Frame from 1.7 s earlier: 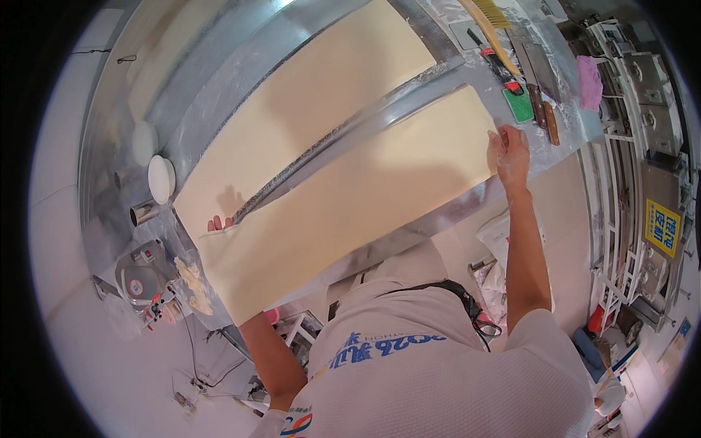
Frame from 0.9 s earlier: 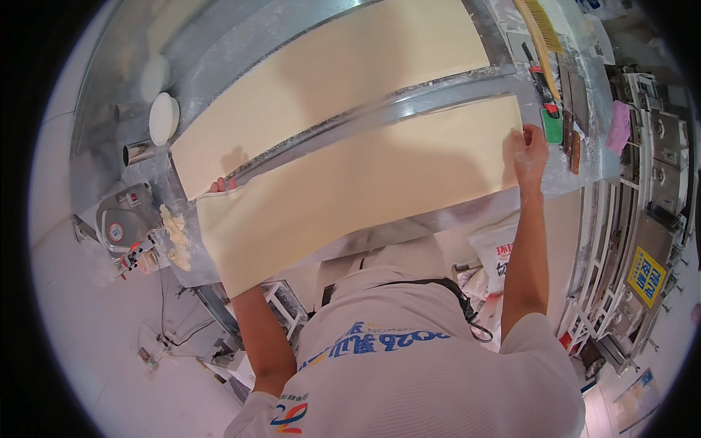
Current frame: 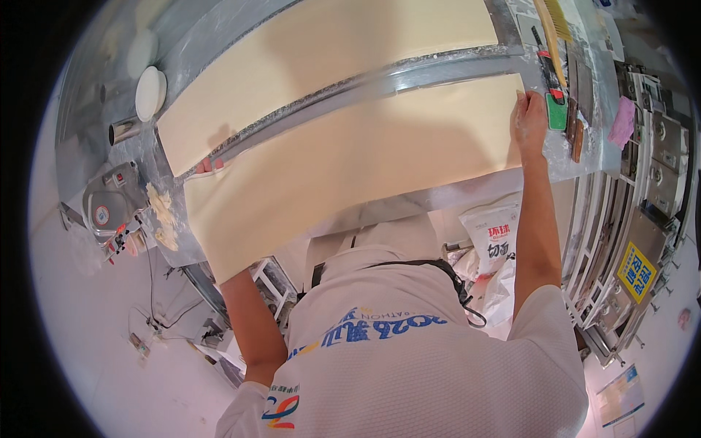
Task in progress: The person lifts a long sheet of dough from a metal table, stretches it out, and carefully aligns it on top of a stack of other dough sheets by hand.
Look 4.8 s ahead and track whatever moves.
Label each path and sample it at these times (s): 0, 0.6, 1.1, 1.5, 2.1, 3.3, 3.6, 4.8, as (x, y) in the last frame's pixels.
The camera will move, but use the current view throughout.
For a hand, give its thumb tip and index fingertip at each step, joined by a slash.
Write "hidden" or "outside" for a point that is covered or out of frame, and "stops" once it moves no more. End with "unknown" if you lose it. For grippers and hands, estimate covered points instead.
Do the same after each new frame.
long pale dough sheet: (357, 157) (366, 154) (373, 142) (387, 120) (370, 120) (373, 157) (373, 157) (368, 170)
left hand: (199, 189)/(201, 167) (196, 191)/(202, 170) (240, 188)/(250, 170) (232, 188)/(239, 169) (226, 223)/(234, 220) unknown
right hand: (521, 94)/(525, 95) (542, 103)/(543, 94) (197, 162)/(220, 147) (189, 186)/(199, 179) (200, 187)/(203, 178) (315, 161)/(310, 129) (376, 143)/(376, 110) (471, 100)/(463, 80)

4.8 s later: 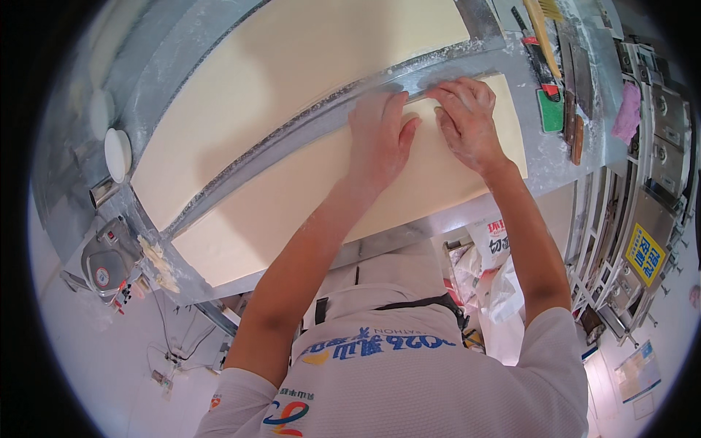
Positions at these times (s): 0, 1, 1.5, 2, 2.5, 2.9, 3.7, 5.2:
long pale dough sheet: (353, 186) (358, 202) (358, 201) (358, 199) (360, 197) (361, 195) (360, 192) (360, 181)
left hand: (413, 123)/(409, 97) (417, 125)/(414, 103) (421, 133)/(426, 126) (423, 118)/(422, 106) (425, 120)/(429, 112) (415, 112)/(418, 105) (419, 121)/(427, 115) (418, 162)/(417, 116)
right hand: (444, 115)/(431, 93) (452, 127)/(444, 111) (452, 129)/(442, 116) (452, 132)/(447, 120) (452, 130)/(447, 118) (453, 130)/(449, 119) (455, 134)/(443, 105) (439, 144)/(448, 105)

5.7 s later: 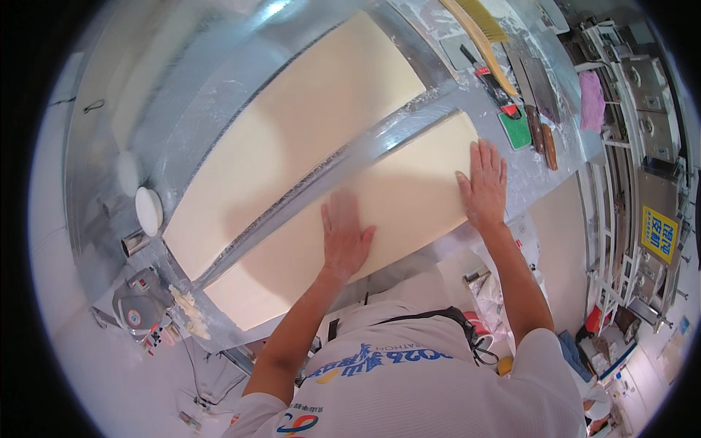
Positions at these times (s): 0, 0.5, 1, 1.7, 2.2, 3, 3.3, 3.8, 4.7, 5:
long pale dough sheet: (290, 137) (290, 137) (290, 137) (300, 130) (300, 131) (292, 136) (290, 136) (282, 148) (239, 206) (212, 254)
left hand: (372, 228)/(349, 196) (324, 243)/(315, 227) (388, 126)/(381, 117) (415, 97)/(406, 92) (404, 88)/(398, 85) (358, 70)/(364, 71) (366, 73)/(371, 73) (324, 158)/(329, 157) (167, 262)/(164, 247) (177, 331)/(172, 319)
right hand: (462, 174)/(478, 145) (444, 91)/(436, 68) (433, 89)/(419, 63) (431, 88)/(420, 67) (421, 91)/(427, 71) (417, 86)/(427, 69) (412, 61)/(416, 68) (368, 60)/(371, 52) (251, 286)/(245, 284) (189, 277)/(181, 274)

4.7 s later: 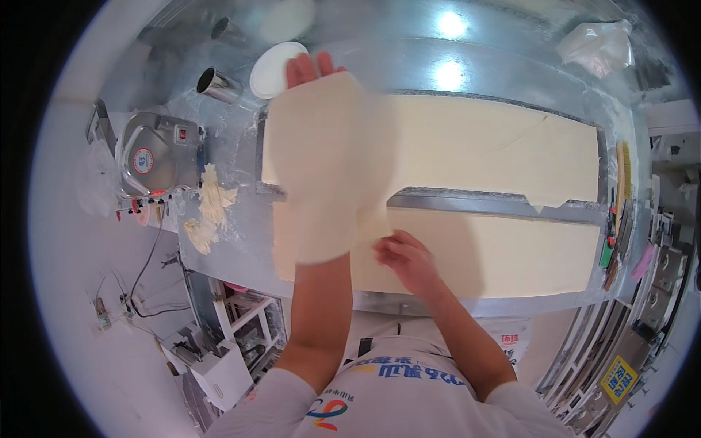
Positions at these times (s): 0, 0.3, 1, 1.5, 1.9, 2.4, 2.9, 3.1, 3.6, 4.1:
long pale dough sheet: (383, 153) (292, 172) (371, 260) (483, 262) (500, 256) (495, 257) (495, 255) (493, 255) (498, 258) (488, 256)
left hand: (309, 134)/(315, 115) (212, 221)/(214, 200) (176, 262)/(169, 238) (381, 204)/(410, 183) (427, 197)/(454, 176) (409, 181)/(448, 166) (386, 208)/(412, 183) (373, 209)/(395, 184) (378, 217)/(391, 188) (351, 225)/(370, 198)
right hand: (387, 242)/(374, 235) (290, 172)/(276, 161) (508, 237)/(496, 209) (563, 279)/(562, 266) (571, 274)/(571, 269) (574, 272)/(574, 267) (576, 271)/(576, 266) (578, 269)/(577, 264) (583, 278)/(580, 281) (583, 278)/(580, 278)

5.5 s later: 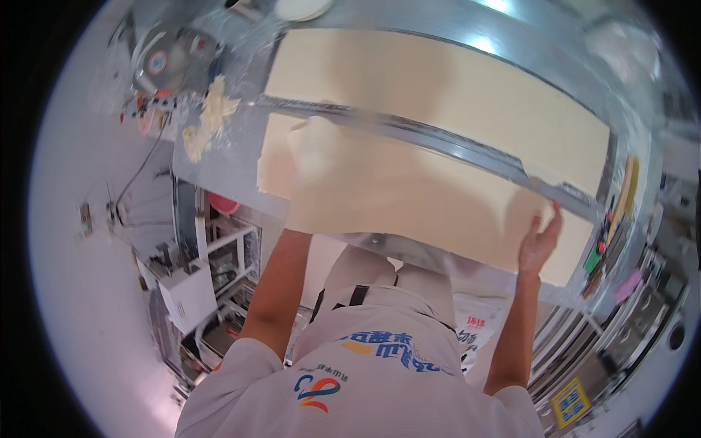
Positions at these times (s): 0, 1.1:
long pale dough sheet: (422, 195) (343, 175)
left hand: (350, 153)/(341, 131) (283, 182)/(290, 172)
right hand: (537, 214)/(550, 202) (290, 126)/(296, 122)

